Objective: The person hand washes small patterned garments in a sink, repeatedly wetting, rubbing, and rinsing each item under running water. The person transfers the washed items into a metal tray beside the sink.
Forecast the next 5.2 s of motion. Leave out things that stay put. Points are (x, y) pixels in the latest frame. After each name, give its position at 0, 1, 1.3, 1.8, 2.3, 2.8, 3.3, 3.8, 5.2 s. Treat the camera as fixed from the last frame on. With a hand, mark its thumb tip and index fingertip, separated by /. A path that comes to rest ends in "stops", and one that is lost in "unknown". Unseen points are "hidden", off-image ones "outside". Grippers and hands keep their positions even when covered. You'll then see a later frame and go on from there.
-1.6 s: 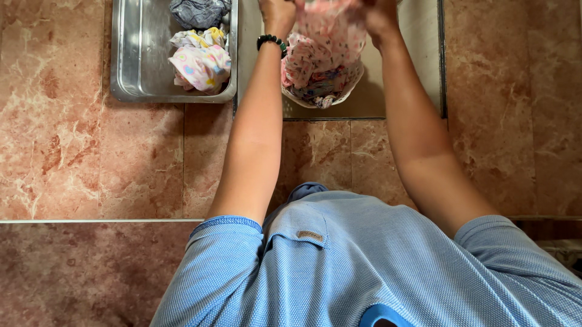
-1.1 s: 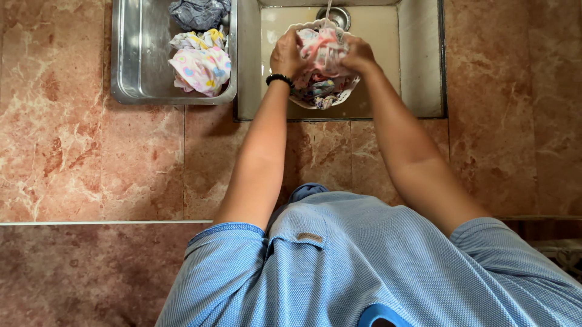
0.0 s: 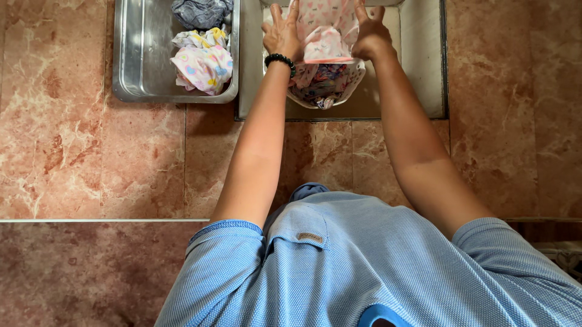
pale pink patterned garment: (326, 32) (319, 41) (321, 41) (320, 38) (321, 55) (331, 38) (319, 39) (327, 37) (328, 28)
left hand: (300, 36)/outside outside outside (275, 1)/(287, 14) (290, 42)/(287, 38) (314, 22)/(317, 20) (314, 8)/(306, 17) (323, 9)/outside (317, 2)/(303, 7)
right hand: (362, 53)/outside (344, 45)/(342, 41) (339, 49)/(343, 45) (368, 4)/(372, 9) (346, 62)/(352, 57) (351, 3)/(355, 1) (352, 6)/(353, 2) (347, 14)/(353, 11) outside

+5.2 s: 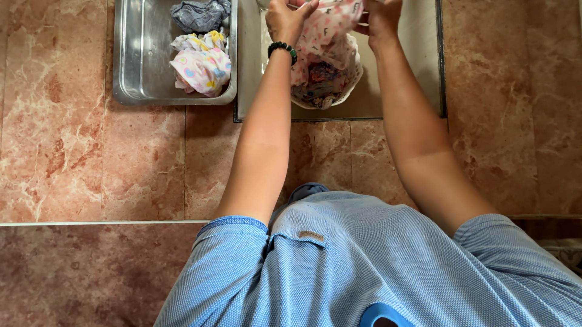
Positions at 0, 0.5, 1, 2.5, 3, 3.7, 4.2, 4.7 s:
pale pink patterned garment: (326, 29) (323, 41) (312, 38) (329, 45) (311, 40) (322, 32) (312, 48) (320, 42)
left hand: (314, 3)/(301, 9) (328, 25)/(319, 23) outside (330, 15)/(322, 5) unknown
right hand: outside (331, 10)/(334, 11) (344, 26)/(342, 22) outside (335, 29)/(338, 31) outside (335, 67)/(337, 65) (369, 8)/(367, 5)

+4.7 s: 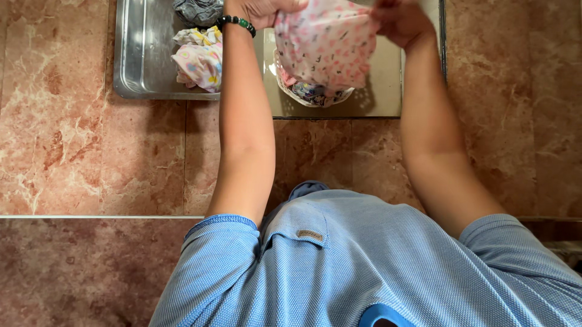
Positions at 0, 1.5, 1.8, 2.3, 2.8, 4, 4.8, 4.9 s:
pale pink patterned garment: (326, 42) (323, 39) (322, 37) (331, 48) (338, 31) (332, 41) stops
left hand: (299, 5)/(299, 2) (296, 11)/(295, 5) (275, 1)/(263, 5) (287, 37)/(279, 27) (315, 10)/(308, 15) (344, 19)/(335, 8) (345, 28)/(346, 19) (346, 25)/(348, 14)
right hand: (376, 9)/(373, 6) (351, 22)/(353, 17) (370, 1)/outside outside outside (328, 46)/(323, 35) (322, 60)/(326, 52) (321, 63)/(328, 55)

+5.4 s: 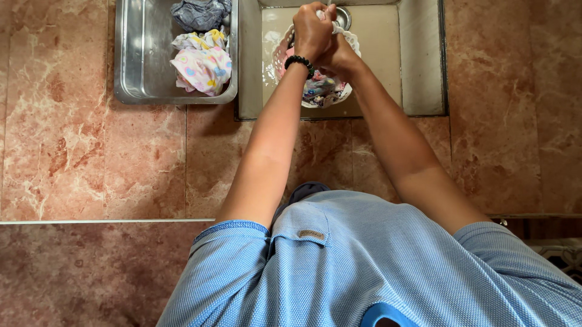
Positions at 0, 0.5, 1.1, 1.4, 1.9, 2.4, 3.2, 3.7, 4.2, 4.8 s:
pale pink patterned garment: (327, 25) (325, 25) (328, 30) (320, 37) (312, 27) (220, 9) (201, 27) stops
plain salmon pink garment: (288, 60) (288, 60) (288, 60) (288, 60) (288, 60) (288, 60) (288, 60) (306, 54) (310, 36) (324, 32)
left hand: (331, 5)/(328, 11) outside/(323, 5) (318, 3)/(319, 17) (309, 7)/(315, 16) (300, 24)/outside outside (186, 34)/(153, 14) (283, 40)/(284, 38) (305, 76)/(288, 52) (280, 40)/(278, 37)
right hand: (308, 62)/(315, 52) (306, 52)/(310, 46) (306, 51)/(313, 45) (307, 62)/(315, 36) (334, 18)/(325, 20) (303, 7)/(299, 10) (325, 37)/(325, 39) (314, 62)/(317, 44) (329, 3)/(331, 3) outside/(382, 1)

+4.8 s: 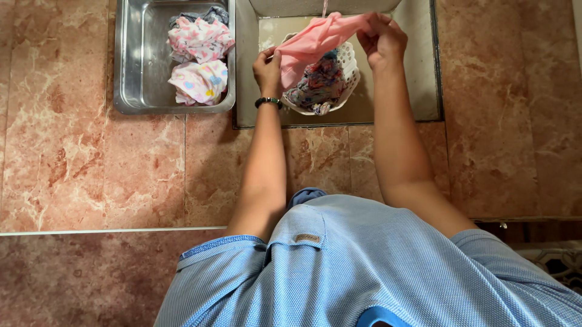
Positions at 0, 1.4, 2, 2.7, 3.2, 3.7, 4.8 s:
plain salmon pink garment: (315, 42) (327, 40) (326, 41) (324, 38) (321, 41) stops
left hand: (278, 51)/(275, 48) outside/(318, 6) (325, 19)/(328, 10) (314, 16)/(312, 13) (317, 16)/(315, 9) (315, 3)/(316, 9) (304, 23)/(307, 5)
right hand: (375, 11)/(374, 12) (334, 11)/(334, 16) (333, 14)/(333, 14) (343, 10)/(342, 19) (340, 12)/(337, 16) (350, 20)/(346, 20) (354, 43)/(358, 27)

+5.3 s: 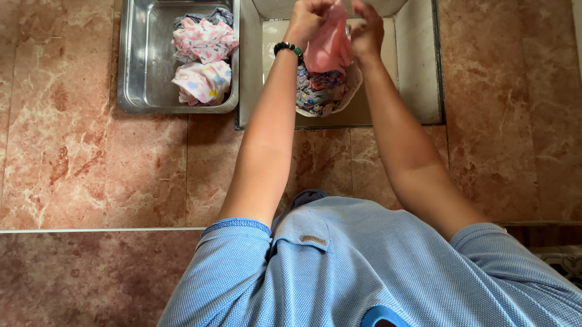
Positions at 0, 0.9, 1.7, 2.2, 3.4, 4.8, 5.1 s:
plain salmon pink garment: (329, 42) (331, 34) (337, 33) (325, 32) (333, 37) (328, 38) (329, 40)
left hand: (328, 13)/(335, 4) (310, 6)/outside (321, 21)/(317, 30) outside/(305, 0) (318, 18)/(320, 17) (323, 4)/(317, 5) (324, 5)/(314, 13)
right hand: (355, 23)/(354, 3) (357, 12)/(356, 0) (359, 7)/(362, 0) (350, 8)/(351, 4) (346, 3)/(344, 9) (343, 8)/(337, 11) (338, 4)/(339, 8)

